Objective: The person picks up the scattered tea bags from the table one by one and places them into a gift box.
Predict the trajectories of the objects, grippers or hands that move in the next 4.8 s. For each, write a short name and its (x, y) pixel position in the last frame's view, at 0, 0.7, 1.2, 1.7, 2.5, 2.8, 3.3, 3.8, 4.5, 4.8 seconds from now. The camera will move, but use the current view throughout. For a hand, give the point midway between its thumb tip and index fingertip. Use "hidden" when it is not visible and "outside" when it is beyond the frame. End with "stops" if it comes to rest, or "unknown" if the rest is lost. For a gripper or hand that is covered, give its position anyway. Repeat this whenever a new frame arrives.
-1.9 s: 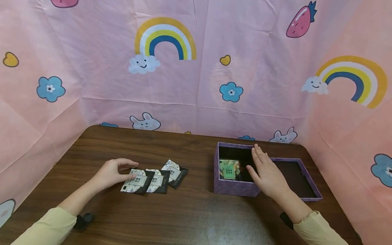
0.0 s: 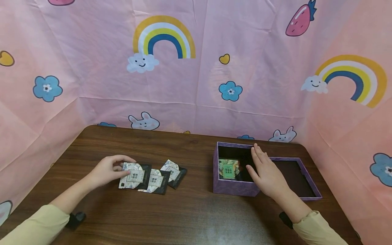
white and black tea bag: (135, 176) (139, 168) (160, 158) (184, 148) (228, 150) (232, 154) (230, 167) (229, 173) stops
left hand: (128, 167) (134, 155) (158, 143) (183, 133) (227, 135) (233, 140) (234, 156) (233, 161) (227, 157) (218, 151)

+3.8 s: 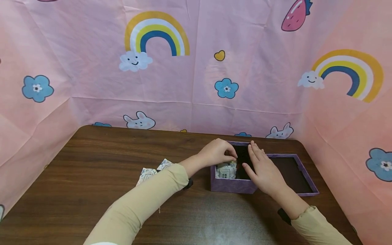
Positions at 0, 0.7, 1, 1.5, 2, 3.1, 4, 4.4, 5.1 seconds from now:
white and black tea bag: (146, 174) (146, 174) (146, 174) (146, 174) (146, 174) (146, 174) (145, 183) (146, 183) (146, 177)
left hand: (230, 159) (224, 155) (215, 150) (190, 146) (167, 147) (142, 165) (144, 178) (145, 177) (144, 167)

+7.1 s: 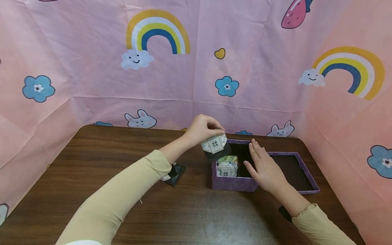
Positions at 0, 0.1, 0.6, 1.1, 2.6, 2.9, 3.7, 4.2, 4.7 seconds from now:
white and black tea bag: (216, 146) (220, 146) (228, 154) (229, 165) (227, 171) stops
left hand: (218, 132) (223, 132) (233, 141) (234, 156) (219, 149) (207, 146) (173, 144) (162, 149) (161, 156)

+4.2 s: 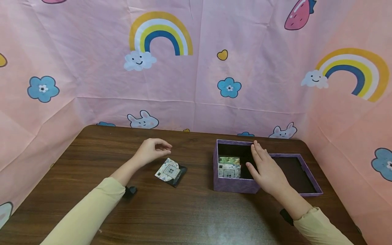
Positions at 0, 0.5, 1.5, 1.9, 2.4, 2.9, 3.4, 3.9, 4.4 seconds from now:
white and black tea bag: (171, 172) (171, 172) (172, 173) (171, 170) (172, 167) (172, 160) (183, 153) (207, 149) (226, 148)
left hand: (164, 150) (163, 157) (167, 167) (166, 166) (164, 159) (167, 148) (182, 140) (206, 134) (225, 133)

